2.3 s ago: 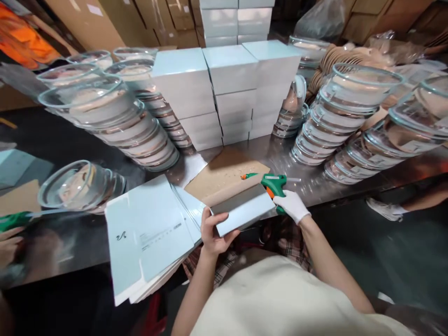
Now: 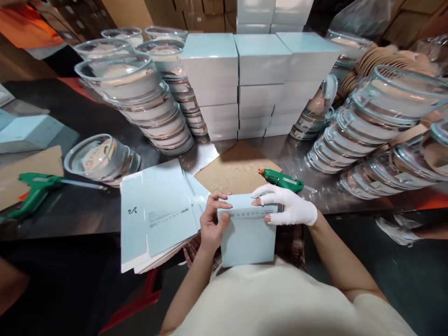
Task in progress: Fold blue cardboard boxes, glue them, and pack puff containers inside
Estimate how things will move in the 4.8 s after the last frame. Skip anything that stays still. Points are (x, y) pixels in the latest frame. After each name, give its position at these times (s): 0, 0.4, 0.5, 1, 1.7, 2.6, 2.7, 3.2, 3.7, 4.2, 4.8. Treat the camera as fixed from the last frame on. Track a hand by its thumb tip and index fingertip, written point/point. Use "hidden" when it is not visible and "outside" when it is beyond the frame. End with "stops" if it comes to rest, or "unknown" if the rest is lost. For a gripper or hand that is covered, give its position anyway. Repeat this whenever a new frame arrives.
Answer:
green hot glue gun: (283, 181) (283, 181) (283, 181) (283, 181) (283, 181) (283, 181) (283, 181) (283, 181) (283, 181) (284, 186) (311, 203)
light blue cardboard box: (248, 230) (240, 215) (232, 205) outside (320, 24) stops
light blue cardboard box: (155, 211) (155, 211) (155, 211) (155, 211) (183, 206) (242, 231) (248, 247) (266, 225) (260, 223) (243, 231) (254, 227)
left hand: (227, 212)/(229, 209) (206, 200)/(207, 198) (195, 188)/(198, 189) (191, 197)/(181, 184) (150, 221)/(136, 212) (219, 232)/(225, 224) (235, 241)/(236, 220) (243, 239)/(234, 208) (253, 244)/(244, 220) (235, 224)/(230, 216) (250, 213)/(246, 205)
right hand: (263, 222)/(253, 206) (270, 224)/(270, 184) (261, 227)/(264, 213) (361, 25)/outside (292, 170)/(301, 176) (274, 221)/(266, 215) (274, 228)/(264, 237) (290, 230)/(296, 199) (279, 214)/(285, 199) (283, 198)/(291, 199) (288, 212)/(287, 207)

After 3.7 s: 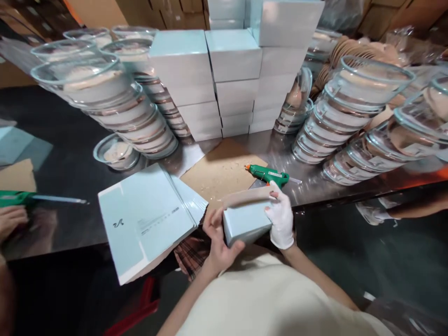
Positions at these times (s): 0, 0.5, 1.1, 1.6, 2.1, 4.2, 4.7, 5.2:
green hot glue gun: (270, 175) (270, 179) (291, 192) (269, 208) (275, 177) (282, 184) stops
light blue cardboard box: (246, 217) (230, 226) (240, 221) (238, 220) (231, 221) (232, 194) (229, 189) (247, 190)
clear round puff container: (300, 89) (300, 89) (300, 89) (300, 89) (300, 89) (309, 78) outside (301, 123)
left hand: (240, 238)/(229, 215) (221, 220)/(216, 213) (234, 207)/(230, 200) (239, 213)/(235, 204) (219, 215)/(214, 208) (212, 207)/(197, 190) (222, 208)/(196, 191) (234, 225)/(215, 188)
right hand: (264, 206)/(270, 191) (269, 190)/(278, 190) (271, 203)/(271, 198) (261, 215)/(268, 216) (277, 172)/(280, 184) (295, 80)/(309, 73) (342, 15)/outside (350, 129)/(339, 56)

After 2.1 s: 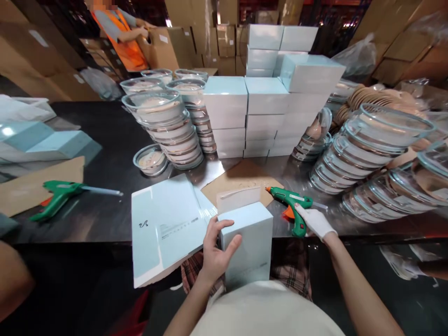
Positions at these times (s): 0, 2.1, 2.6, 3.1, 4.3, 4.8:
green hot glue gun: (293, 203) (300, 211) stops
light blue cardboard box: (246, 241) (252, 214) (248, 208) (266, 212) (261, 215) (254, 217)
clear round puff container: (321, 124) (328, 117) outside (330, 161) (260, 217) (249, 226)
left hand: (237, 232)/(232, 225) (232, 224)/(222, 205) (240, 226)/(219, 206) (253, 245)/(235, 205) (245, 254)/(241, 219) (247, 249)/(225, 223)
right hand: (294, 198)/(296, 210) (315, 118)/(327, 114) (360, 82)/(408, 43) (375, 174)/(360, 114) (304, 227)/(299, 200) (273, 237)/(260, 232)

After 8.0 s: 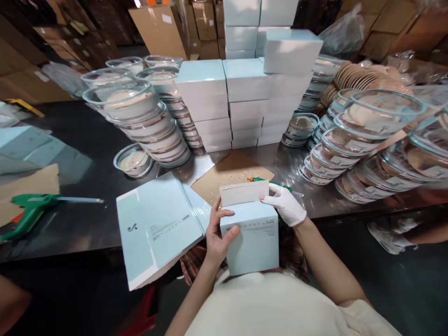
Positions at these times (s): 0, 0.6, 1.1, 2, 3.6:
light blue cardboard box: (250, 233) (244, 233) (251, 163) (250, 49) (250, 49)
light blue cardboard box: (158, 227) (158, 227) (158, 227) hidden (249, 229)
left hand: (236, 225)/(229, 213) (221, 213)/(221, 214) (192, 213)/(177, 194) unknown
right hand: (259, 196)/(254, 191) (264, 225)/(260, 200) (264, 181)/(265, 175) (258, 177)/(257, 177) (267, 216)/(270, 200)

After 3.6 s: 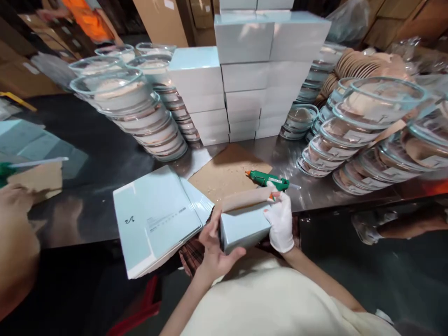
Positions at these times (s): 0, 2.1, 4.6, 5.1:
clear round puff container: (382, 101) (382, 101) (370, 83) (270, 157)
left hand: (238, 245)/(226, 221) (228, 223)/(220, 213) unknown
right hand: (264, 207)/(267, 192) (269, 182)/(269, 184) (368, 87)/(399, 50) (266, 181)/(243, 195)

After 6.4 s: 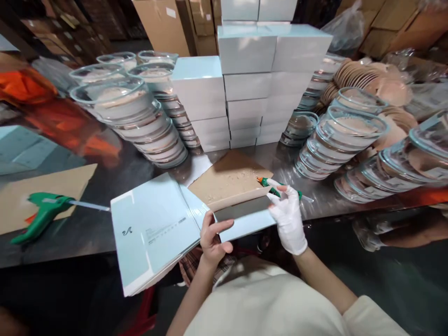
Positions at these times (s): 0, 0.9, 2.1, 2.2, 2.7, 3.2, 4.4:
light blue cardboard box: (243, 213) (249, 241) (252, 238) (252, 239) (245, 246) (234, 223) (177, 40)
flat light blue cardboard box: (153, 230) (153, 230) (153, 230) (153, 230) (153, 230) (153, 230) (162, 222)
left hand: (232, 248)/(230, 223) (245, 228)/(238, 218) (239, 233)/(233, 222) (237, 232)/(229, 220) (229, 225)/(227, 222) (197, 202)/(195, 201) (139, 223)/(116, 226)

